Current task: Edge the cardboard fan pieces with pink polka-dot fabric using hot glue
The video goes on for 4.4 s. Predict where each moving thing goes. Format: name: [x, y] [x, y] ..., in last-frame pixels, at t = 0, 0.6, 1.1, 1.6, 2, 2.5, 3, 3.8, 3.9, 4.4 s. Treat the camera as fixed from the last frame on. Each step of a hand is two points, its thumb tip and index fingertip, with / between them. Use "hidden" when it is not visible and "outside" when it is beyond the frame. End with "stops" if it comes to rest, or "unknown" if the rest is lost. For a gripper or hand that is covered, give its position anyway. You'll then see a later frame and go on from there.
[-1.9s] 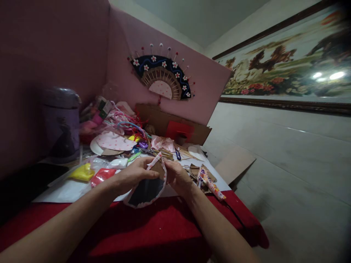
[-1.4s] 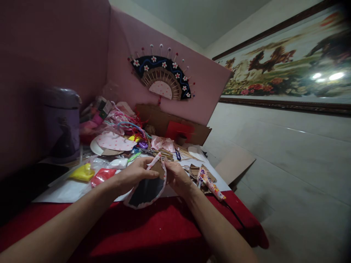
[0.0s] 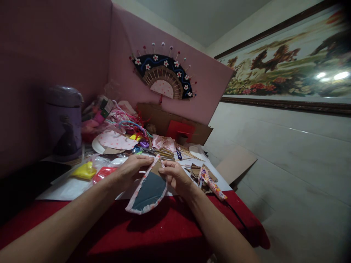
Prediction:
semicircular cardboard piece with pink fabric edging: [149, 188] [150, 189] [149, 191] [146, 189] [144, 190] [141, 191] [142, 188] [146, 183] stops
left hand: [157, 161]/[156, 165] [160, 163]/[159, 165] [160, 169]/[160, 171] [163, 166]/[160, 174] [160, 168]/[158, 174] [159, 169]/[155, 175] [160, 166]/[155, 171] [161, 159]/[159, 165] [161, 159]/[159, 165] [163, 161]/[159, 168]
right hand: [159, 171]/[160, 168] [160, 167]/[161, 166] [162, 162]/[162, 166] [163, 161]/[163, 163] [164, 164]/[159, 165] [160, 173]/[156, 170] [161, 171]/[156, 166] [169, 155]/[169, 161] [170, 155]/[170, 159] [177, 151]/[172, 156]

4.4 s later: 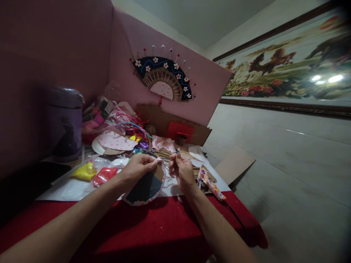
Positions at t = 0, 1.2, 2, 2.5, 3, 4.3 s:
left hand: [163, 161]/[159, 168] [160, 160]/[157, 165] [155, 166]/[150, 168] [160, 157]/[157, 162] [157, 154]/[155, 161] [163, 157]/[160, 163]
right hand: [177, 152]/[172, 157] [168, 166]/[167, 149] [160, 173]/[151, 162] [173, 171]/[173, 153] [176, 174]/[176, 161] [162, 162]/[162, 163]

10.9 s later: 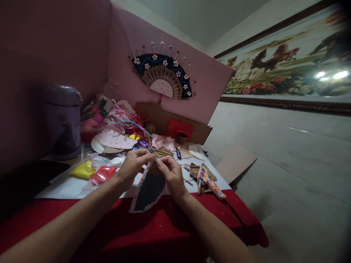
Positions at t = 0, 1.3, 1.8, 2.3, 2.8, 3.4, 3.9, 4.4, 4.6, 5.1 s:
left hand: [157, 155]/[151, 161] [156, 157]/[155, 162] [156, 156]/[156, 160] [158, 162]/[159, 160] [159, 158]/[157, 161] [164, 163]/[158, 166] [166, 163]/[159, 167] [165, 165]/[159, 167] [165, 165]/[159, 168] [161, 163]/[157, 166]
right hand: [158, 161]/[157, 165] [160, 160]/[159, 164] [161, 159]/[160, 164] [162, 158]/[162, 162] [166, 157]/[162, 157] [162, 161]/[161, 161] [163, 161]/[162, 162] [163, 161]/[161, 162] [166, 159]/[162, 162] [170, 155]/[168, 161]

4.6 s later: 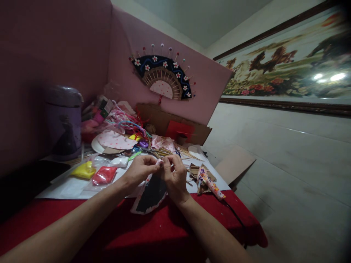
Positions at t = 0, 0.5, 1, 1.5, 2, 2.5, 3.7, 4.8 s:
right hand: [166, 159]/[163, 163] [171, 156]/[169, 162] [176, 154]/[171, 159] [176, 155]/[170, 157] [173, 154]/[170, 165] [171, 155]/[169, 163] [174, 155]/[171, 166] [171, 155]/[171, 156]

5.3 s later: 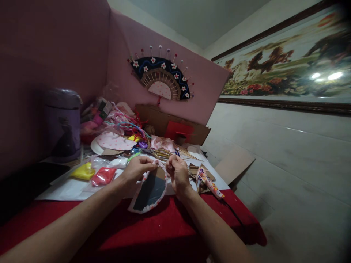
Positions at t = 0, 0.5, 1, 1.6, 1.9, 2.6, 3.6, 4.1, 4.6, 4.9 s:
semicircular cardboard piece with pink fabric edging: [150, 188] [149, 187] [149, 187] [148, 187] [148, 186] [147, 186] [146, 180] stops
left hand: [160, 165]/[155, 168] [159, 164]/[155, 167] [159, 163]/[155, 167] [157, 163]/[154, 166] [157, 163]/[153, 166] [157, 163]/[153, 165] [155, 158]/[152, 160] stops
right hand: [171, 154]/[170, 162] [166, 156]/[166, 159] [171, 154]/[169, 160] [176, 153]/[173, 165] [169, 154]/[165, 159] [177, 153]/[173, 161] [113, 251]/[115, 256] unknown

